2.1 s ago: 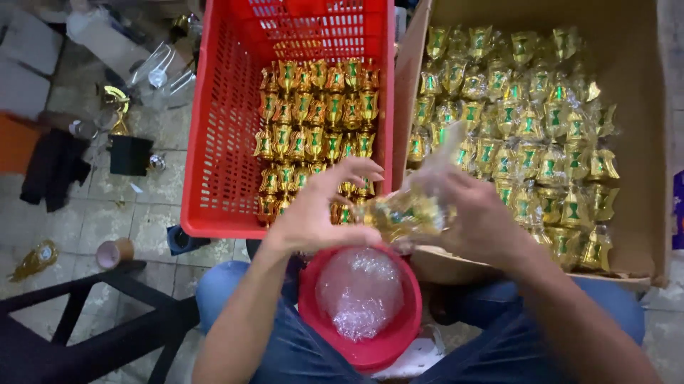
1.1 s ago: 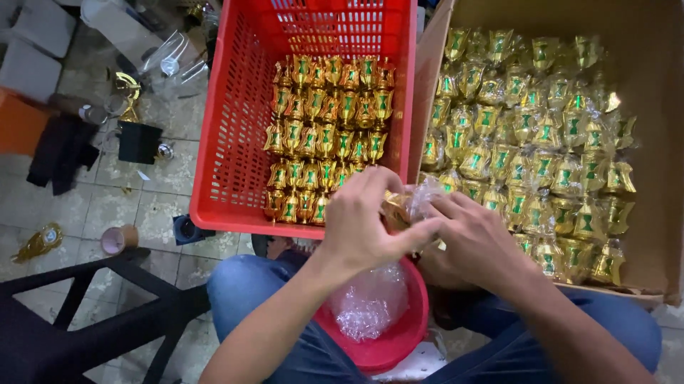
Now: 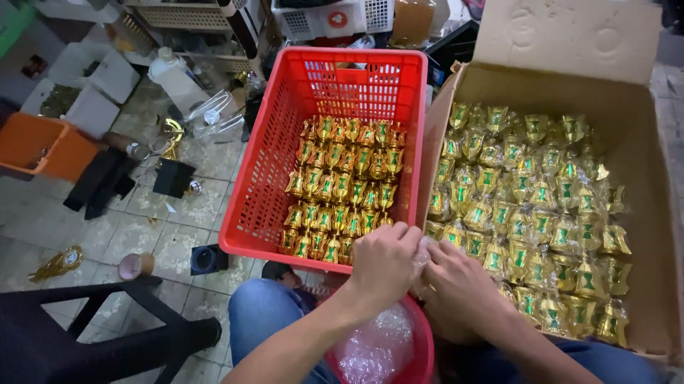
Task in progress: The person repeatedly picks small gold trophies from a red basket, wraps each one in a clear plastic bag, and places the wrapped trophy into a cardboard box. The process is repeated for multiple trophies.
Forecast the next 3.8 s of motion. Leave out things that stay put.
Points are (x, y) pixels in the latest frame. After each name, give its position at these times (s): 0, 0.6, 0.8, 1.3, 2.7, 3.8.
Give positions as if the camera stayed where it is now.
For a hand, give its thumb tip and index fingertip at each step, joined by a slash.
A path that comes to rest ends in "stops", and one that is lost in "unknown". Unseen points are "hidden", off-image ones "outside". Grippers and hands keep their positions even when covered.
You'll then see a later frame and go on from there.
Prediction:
small gold trophy with green emblem: (421, 279) (428, 265) (431, 269) (443, 272) (446, 263) (429, 265)
clear plastic bag: (423, 256) (446, 247) (451, 248) (462, 249) (465, 237) (447, 259)
left hand: (426, 244)/(418, 245) (415, 282)/(422, 228) (403, 273)/(426, 230) (426, 272)/(431, 235) (445, 284)/(451, 243) (415, 273)/(439, 246)
right hand: (413, 280)/(412, 262) (414, 286)/(414, 236) (437, 293)/(429, 259) (447, 294)/(435, 251) (472, 235)/(474, 201) (462, 249)/(450, 229)

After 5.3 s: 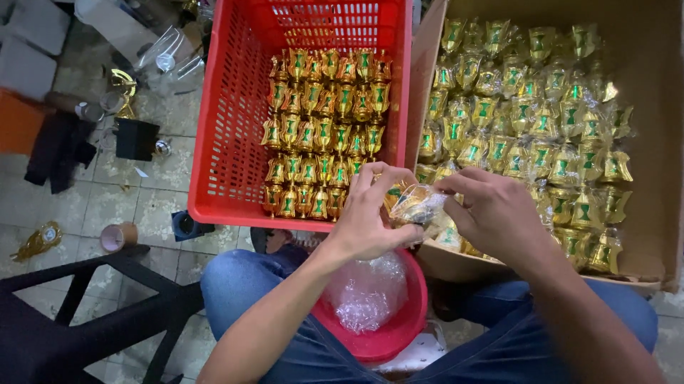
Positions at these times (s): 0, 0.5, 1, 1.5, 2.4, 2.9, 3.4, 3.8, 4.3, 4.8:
small gold trophy with green emblem: (411, 208) (410, 207) (410, 203) (396, 192) (414, 206) (414, 210) (407, 198) (409, 208) (406, 208) (389, 182)
clear plastic bag: (422, 207) (418, 205) (421, 201) (410, 189) (425, 202) (421, 210) (413, 197) (414, 207) (416, 208) (397, 184)
left hand: (424, 234)/(416, 185) (418, 234)/(416, 185) (424, 234)/(424, 181) (415, 220)/(406, 169) (433, 237)/(429, 183) (422, 244)/(424, 177) (413, 231)/(411, 166) (414, 238)/(419, 171) (424, 231)/(427, 172) (413, 203)/(397, 148)
right hand: (448, 197)/(441, 194) (442, 191)/(441, 196) (451, 191)/(440, 200) (436, 193)/(418, 192) (455, 191)/(444, 202) (441, 194)/(421, 178) (434, 200)/(423, 178) (438, 196)/(427, 194) (432, 199)/(425, 204) (411, 233)/(405, 177)

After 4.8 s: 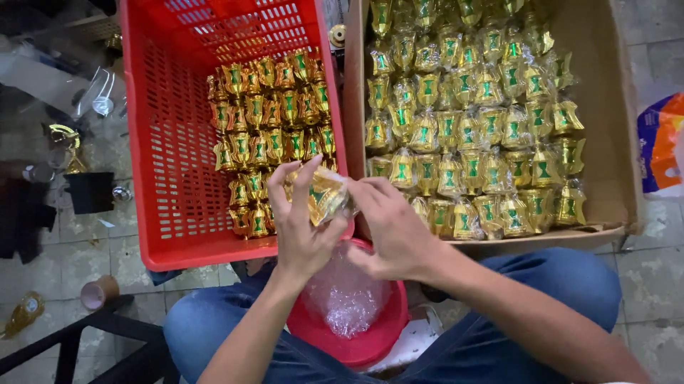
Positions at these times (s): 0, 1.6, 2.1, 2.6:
small gold trophy with green emblem: (321, 195) (428, 70) (438, 93) (441, 84)
clear plastic bag: (329, 195) (429, 70) (439, 92) (442, 83)
left hand: (349, 210)/(320, 159) (436, 67)/(417, 72) (449, 92)/(432, 89) (453, 94)/(433, 76)

